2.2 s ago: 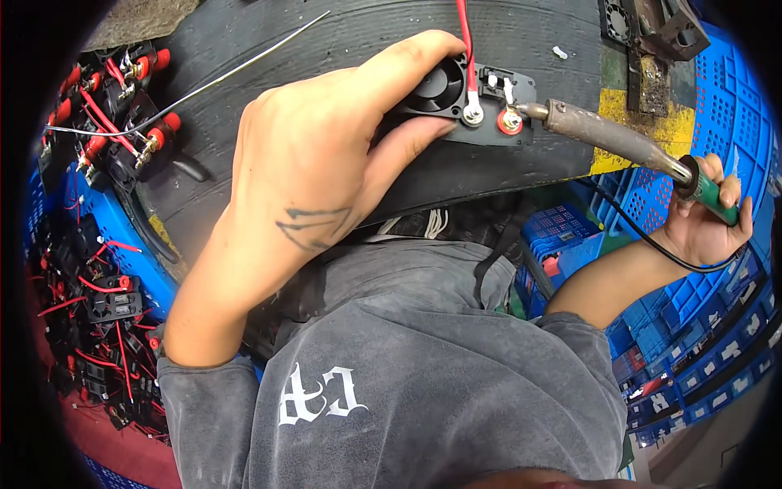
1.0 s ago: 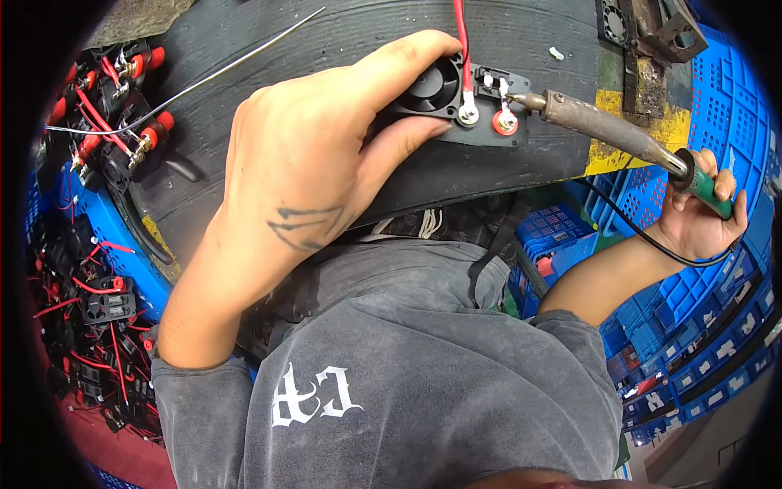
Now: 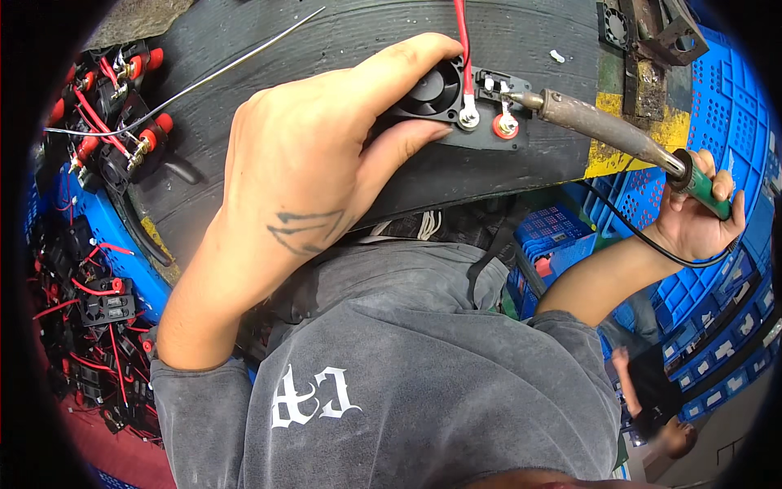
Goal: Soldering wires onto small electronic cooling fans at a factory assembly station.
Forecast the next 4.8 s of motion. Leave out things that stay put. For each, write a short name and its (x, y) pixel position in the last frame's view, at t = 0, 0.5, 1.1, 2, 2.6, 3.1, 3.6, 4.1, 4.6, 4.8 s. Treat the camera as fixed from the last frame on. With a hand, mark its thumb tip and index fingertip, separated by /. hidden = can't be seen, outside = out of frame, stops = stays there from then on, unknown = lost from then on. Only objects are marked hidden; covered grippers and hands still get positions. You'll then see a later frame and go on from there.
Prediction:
green-handled soldering iron: (632, 141) (631, 136) (641, 136) (641, 141) (639, 139) (642, 147) (650, 153) (655, 149) stops
right hand: (743, 203)/(718, 195) (742, 202)/(718, 195) (761, 210)/(737, 202) (761, 212)/(736, 204) (758, 213)/(735, 203) (765, 227)/(740, 218) (776, 253)/(751, 240) unknown

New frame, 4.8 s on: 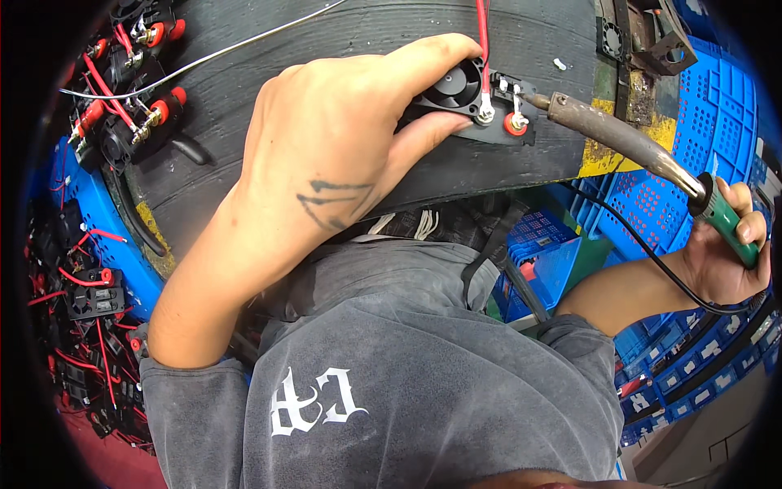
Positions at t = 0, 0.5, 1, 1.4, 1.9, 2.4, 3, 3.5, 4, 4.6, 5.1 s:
green-handled soldering iron: (649, 153) (645, 154) (640, 143) (642, 140) (636, 140) (633, 137) (639, 150) (640, 179) (650, 189) (658, 179) (664, 182)
black fan panel with red wire: (469, 99) (470, 98) (469, 97) (468, 98) (468, 99) (468, 99) (465, 101) (479, 108) (490, 81) (127, 154) (64, 176)
right hand: (767, 252)/(743, 238) (763, 246)/(741, 231) (755, 231)/(732, 214) (754, 234)/(734, 211) (749, 227)/(726, 208) (746, 222)/(724, 204) (737, 232)/(717, 221) (683, 263)/(675, 250) (661, 278)/(660, 256) (687, 255)/(679, 221) (692, 261)/(685, 227)

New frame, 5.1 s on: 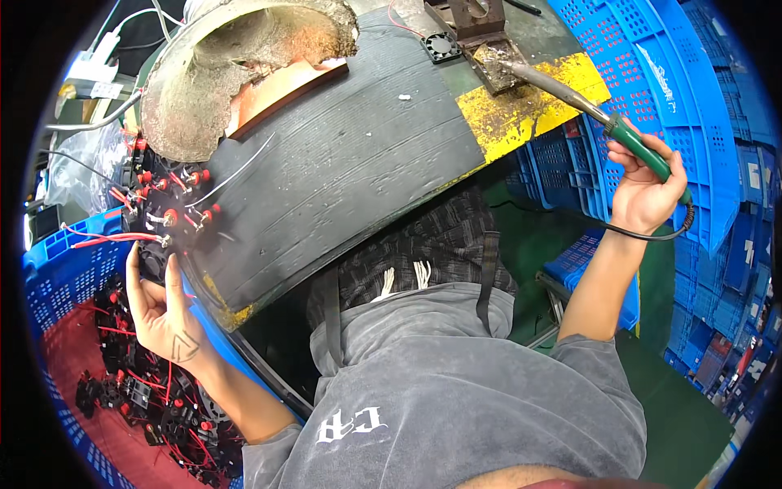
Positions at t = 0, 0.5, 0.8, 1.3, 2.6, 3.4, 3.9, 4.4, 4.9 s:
green-handled soldering iron: (591, 110) (589, 106) (586, 105) (575, 115) (582, 132) (591, 127) (581, 119) (593, 131) (586, 129)
black fan panel with red wire: (159, 238) (156, 232) (159, 229) (162, 224) (164, 223) (119, 243) (98, 218) (121, 171) (134, 144)
left hand: (173, 260)/(133, 247) (169, 255)/(133, 241) (172, 252)/(135, 239) (173, 248)/(138, 234) (173, 249)/(138, 235) (136, 262)/(108, 255) (112, 212)/(98, 213) (137, 165)/(124, 159) (146, 147)/(134, 129)
right hand: (677, 157)/(641, 130) (672, 151)/(638, 125) (669, 149)/(635, 122) (648, 175)/(630, 136) (636, 219)/(634, 182) (638, 194)/(619, 167) (628, 197)/(610, 167) (629, 203)/(612, 182) (626, 200)/(609, 171)

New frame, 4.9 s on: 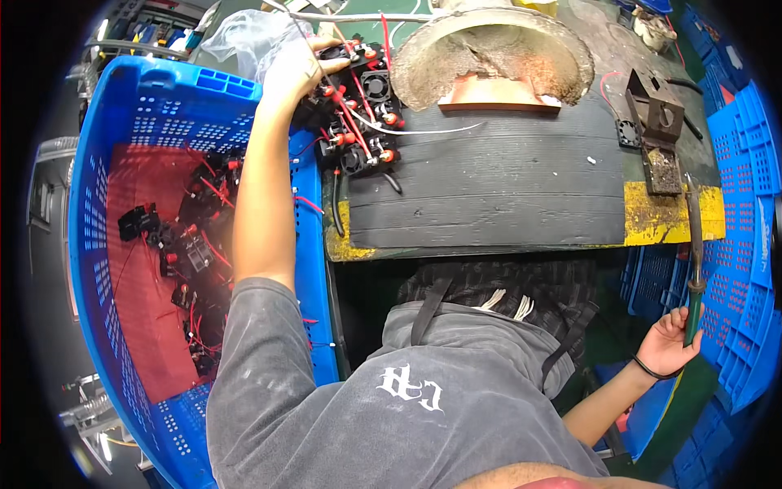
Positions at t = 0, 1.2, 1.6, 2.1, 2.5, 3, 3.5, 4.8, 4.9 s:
green-handled soldering iron: (696, 257) (709, 234) (757, 250) (726, 236) (712, 222) (705, 222) (705, 222) (675, 196) (663, 199)
black fan panel with red wire: (336, 54) (323, 76) hidden hidden hidden hidden hidden hidden hidden
black fan panel with red wire: hidden (164, 174) (332, 149) (517, 116) (499, 112) (502, 119) (508, 119) stops
silver solder wire: (422, 133) (422, 133) (422, 133) (422, 133) (422, 133) (422, 133) (422, 133) (472, 118) (472, 122)
left hand: (342, 63)/(334, 42) (146, 174)/(142, 167) (303, 166)/(278, 112) (486, 129)/(511, 117) (472, 139)/(491, 122) (467, 132)/(494, 119) (492, 131)/(505, 106) (457, 128)/(474, 107) (460, 122)/(479, 102)
right hand: (698, 331)/(697, 300) (704, 325)/(708, 288) (730, 346)/(741, 301) (711, 324)/(720, 283) (707, 307)/(711, 269) (709, 302)/(709, 264) (710, 310)/(710, 268) (707, 295)/(699, 251) (706, 293)/(693, 248)

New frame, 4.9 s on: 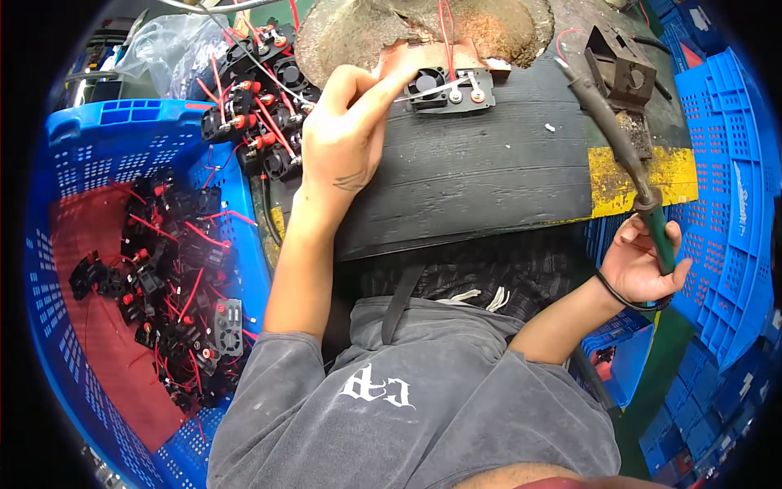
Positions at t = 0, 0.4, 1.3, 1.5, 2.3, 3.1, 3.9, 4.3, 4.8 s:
green-handled soldering iron: (635, 167) (601, 150) (584, 141) (591, 136) (593, 129) (594, 127) (595, 123) stops
silver solder wire: (406, 98) (406, 86) (400, 87) (396, 85) stops
left hand: (392, 100)/(411, 74) (389, 106)/(407, 84) (389, 107)/(410, 87) (400, 103)/(424, 82) (399, 105)/(425, 81) (400, 104)/(428, 78) stops
right hand: (686, 267)/(672, 221) (681, 236)/(649, 196) (670, 207)/(641, 178) (676, 200)/(646, 171) (689, 184)/(651, 155) (694, 180)/(654, 150) (694, 173)/(656, 143) (694, 170)/(657, 141) (692, 165)/(654, 136)

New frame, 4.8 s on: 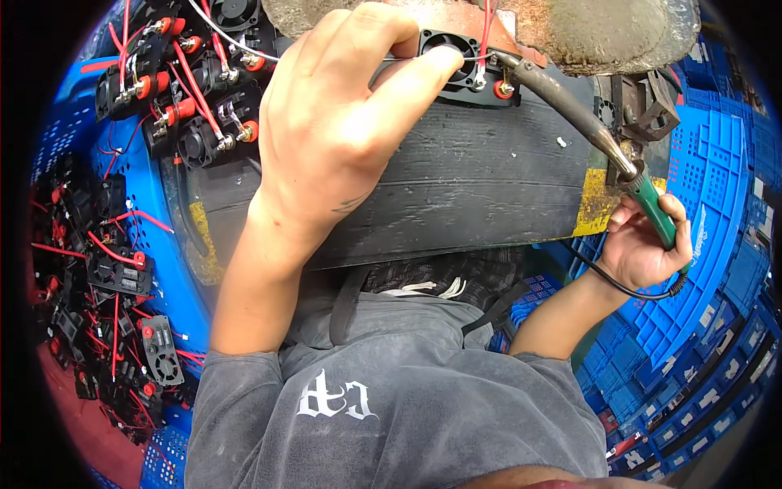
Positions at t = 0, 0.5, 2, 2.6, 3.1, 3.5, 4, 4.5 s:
right hand: (688, 229)/(666, 193) (693, 227)/(670, 194) (703, 218)/(678, 182) (705, 217)/(676, 182) (708, 221)/(681, 186) (704, 232)/(682, 197) (697, 227)/(675, 192) (691, 218)/(670, 185)

